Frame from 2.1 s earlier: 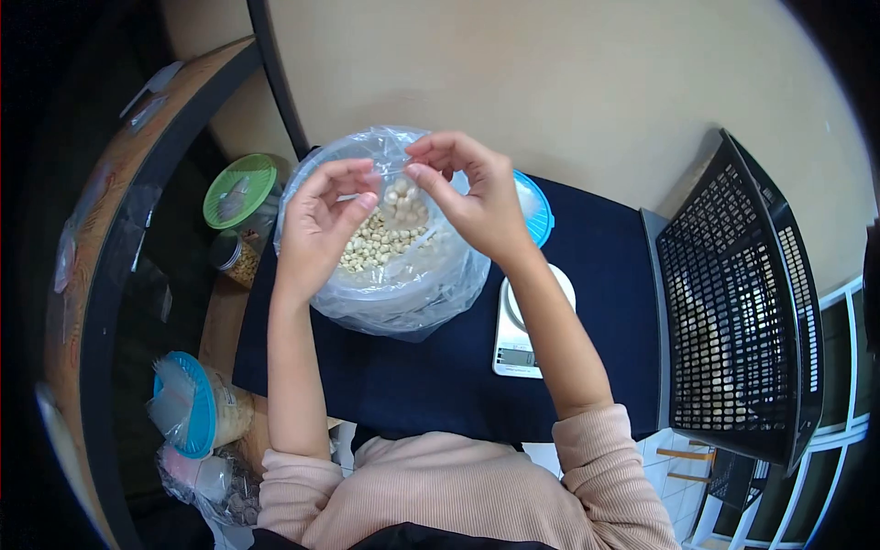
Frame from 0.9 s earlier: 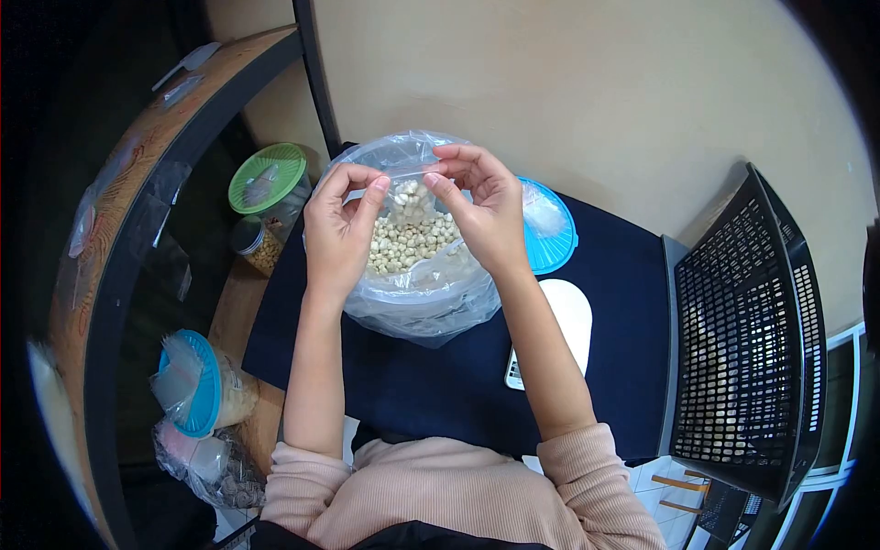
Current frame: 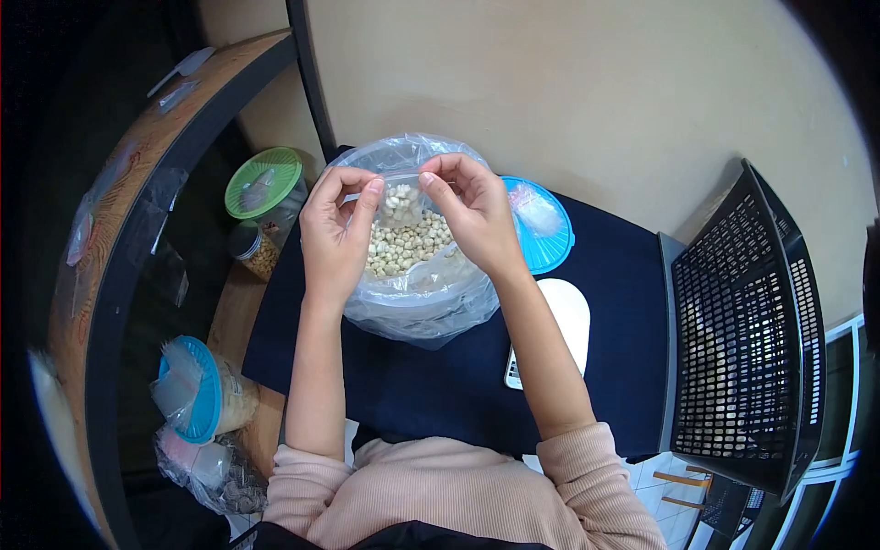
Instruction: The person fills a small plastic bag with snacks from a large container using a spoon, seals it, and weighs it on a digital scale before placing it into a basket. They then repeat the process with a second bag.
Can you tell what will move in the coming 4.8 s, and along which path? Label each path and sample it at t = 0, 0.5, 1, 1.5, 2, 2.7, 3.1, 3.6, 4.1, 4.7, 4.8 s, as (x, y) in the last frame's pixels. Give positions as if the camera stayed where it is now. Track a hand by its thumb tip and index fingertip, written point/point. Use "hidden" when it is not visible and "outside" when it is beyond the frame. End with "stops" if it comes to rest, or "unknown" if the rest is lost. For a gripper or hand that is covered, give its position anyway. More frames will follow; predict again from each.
small clear zip bag of snacks: (400, 198) (403, 206) (402, 214) (403, 216) (399, 209) (402, 217) (404, 216) (721, 114) hidden hidden hidden
right hand: (421, 177)/(421, 177) (415, 185)/(415, 183) (409, 193)/(411, 187) (406, 196)/(411, 189) (410, 190)/(414, 181) (408, 196)/(413, 189) (409, 196)/(414, 189) (746, 100)/(738, 93) (781, 382)/(779, 382) (822, 328)/(824, 322) (818, 266)/(818, 258)

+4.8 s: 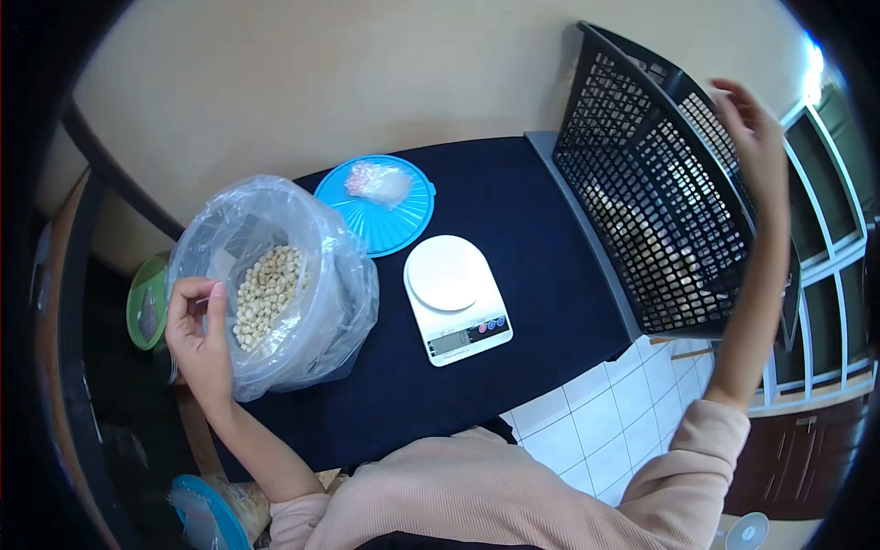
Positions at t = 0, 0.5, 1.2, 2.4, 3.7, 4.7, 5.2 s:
small clear zip bag: hidden hidden (390, 186) (358, 147) (205, 284) (227, 298) (221, 299)
left hand: (217, 286)/(214, 292) (222, 283)/(211, 298) (222, 282)/(210, 299) (217, 283)/(207, 281) (214, 276)/(196, 272) (259, 302)/(221, 270) (253, 301)/(213, 268)
right hand: (715, 94)/(710, 85) (404, 187)/(412, 176) (410, 188)/(420, 174) (392, 141)/(387, 134) (206, 272)/(204, 266) (239, 271)/(228, 271) (231, 282)/(227, 269)

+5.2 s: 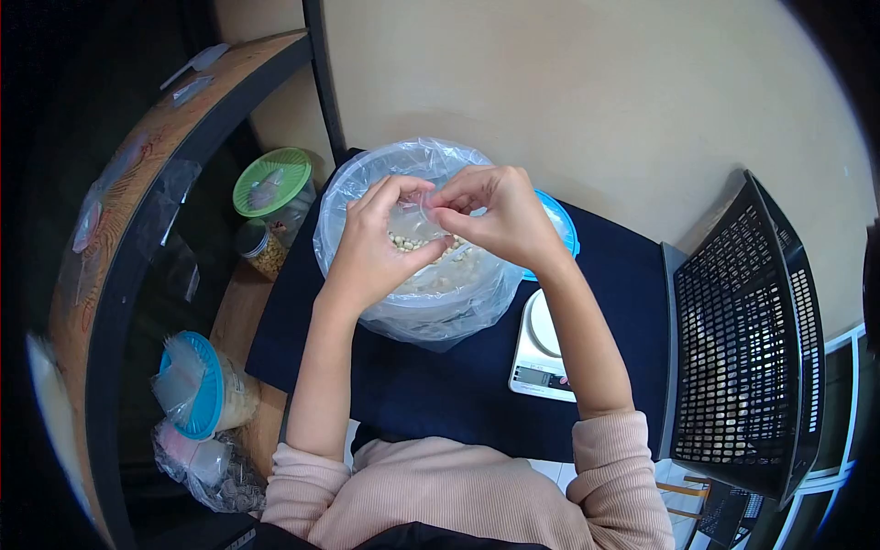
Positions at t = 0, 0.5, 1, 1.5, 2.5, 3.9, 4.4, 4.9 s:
small clear zip bag: (415, 220) (415, 212) (405, 210) (362, 191) (357, 189) (395, 204) stops
white plastic spoon: hidden hidden hidden (425, 256) (415, 259) (438, 166) (417, 177) (418, 166)
left hand: (443, 240)/(429, 191) (443, 231)/(424, 194) (435, 229)/(410, 188) (396, 191)/(367, 160) (392, 190)/(359, 156) (429, 217)/(404, 174) (433, 216)/(401, 161) (417, 209)/(401, 168)
right hand: (437, 214)/(436, 201) (442, 176)/(442, 177) (464, 249)/(457, 241) (443, 244)/(441, 241) (431, 241)/(436, 251) (486, 138)/(482, 137) (470, 159)/(459, 154) (471, 151)/(461, 147)

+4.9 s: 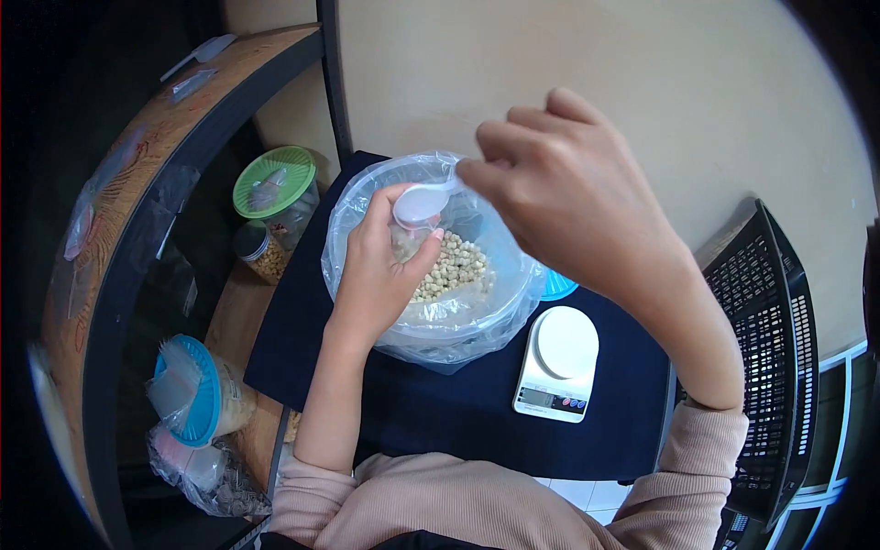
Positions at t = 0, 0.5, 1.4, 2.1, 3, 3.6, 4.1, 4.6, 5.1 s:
small clear zip bag: (411, 234) (395, 231) (382, 227) (418, 234) (416, 230) (409, 226) (409, 227) (438, 204) (434, 219)
white plastic spoon: (443, 191) (441, 259) (463, 223) (473, 194) (449, 172) (461, 152) (441, 154) (511, 136) (496, 144)
left hand: (438, 235)/(422, 190) (423, 230)/(406, 188) (411, 224)/(398, 186) (444, 244)/(435, 211) (441, 244)/(415, 176) (442, 238)/(406, 173) (440, 236)/(397, 167) (450, 242)/(413, 175) (446, 243)/(431, 196)
right hand: (506, 184)/(496, 179) (457, 252)/(458, 248) (496, 207)/(486, 209) (514, 168)/(507, 173) (487, 152)/(477, 149) (513, 139)/(510, 135) (439, 219)/(446, 220) (474, 190)/(477, 187) (476, 195)/(479, 191)

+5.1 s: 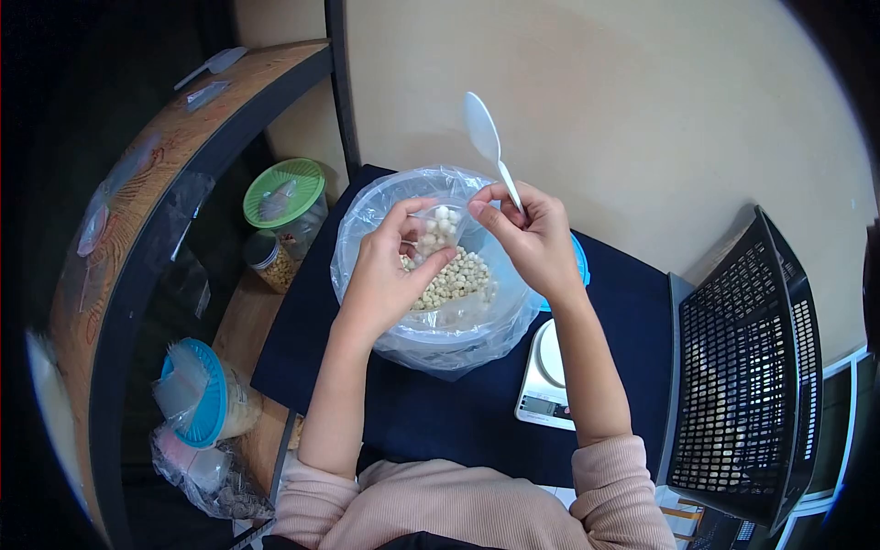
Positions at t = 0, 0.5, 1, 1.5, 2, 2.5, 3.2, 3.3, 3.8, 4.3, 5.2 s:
small clear zip bag: (439, 230) (452, 216) (441, 237) (435, 237) (444, 240) (451, 248) (599, 328) (585, 339) (578, 345) (578, 345) (432, 241)
white plastic spoon: (496, 158) (523, 136) (495, 150) (488, 155) (495, 155) (506, 164) (618, 299) (608, 310) (619, 320) (634, 336) (456, 181)
left hand: (450, 252)/(436, 207) (451, 242)/(435, 218) (455, 261)/(445, 224) (461, 262)/(436, 203) (462, 262)/(448, 218) (467, 281)/(462, 224) (459, 268)/(460, 216) stops
right hand: (477, 206)/(481, 203) (486, 194)/(489, 193) (473, 208)/(476, 206) (465, 209)/(466, 206) (473, 210)/(475, 210) (483, 220)/(484, 220) (620, 319)/(620, 315) (608, 328)/(607, 327) (605, 340)/(611, 338) (617, 348)/(618, 351) (459, 232)/(468, 236)

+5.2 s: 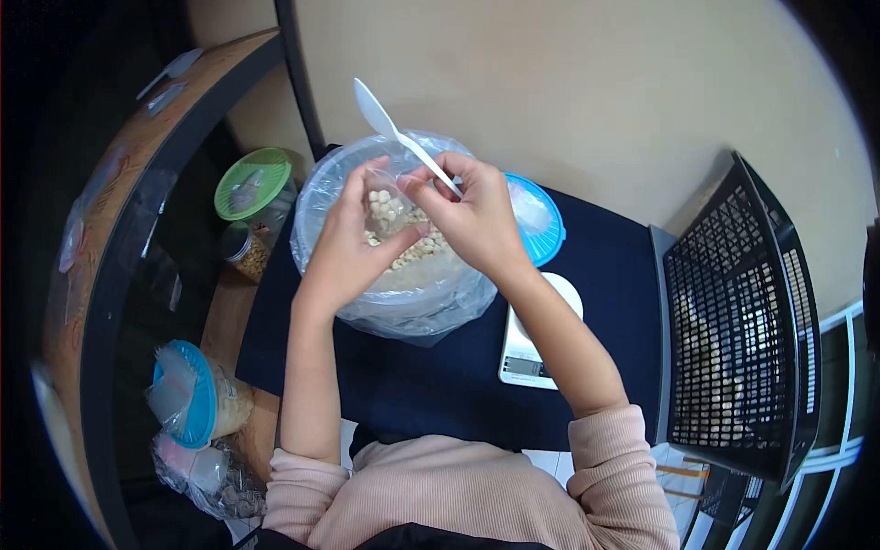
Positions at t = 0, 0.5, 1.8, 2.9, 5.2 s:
small clear zip bag: (386, 202) (348, 200) (336, 198) (371, 203) (555, 307)
white plastic spoon: (399, 136) (429, 185) (413, 195) (434, 204) (413, 241)
left hand: (425, 225)/(390, 162) (376, 195)/(346, 156) (344, 187)/(321, 150) (390, 203)/(358, 159) unknown
right hand: (405, 185)/(417, 191) (453, 165)/(456, 167) (441, 179)/(441, 178) (463, 195)/(451, 187) (600, 315)/(603, 315)

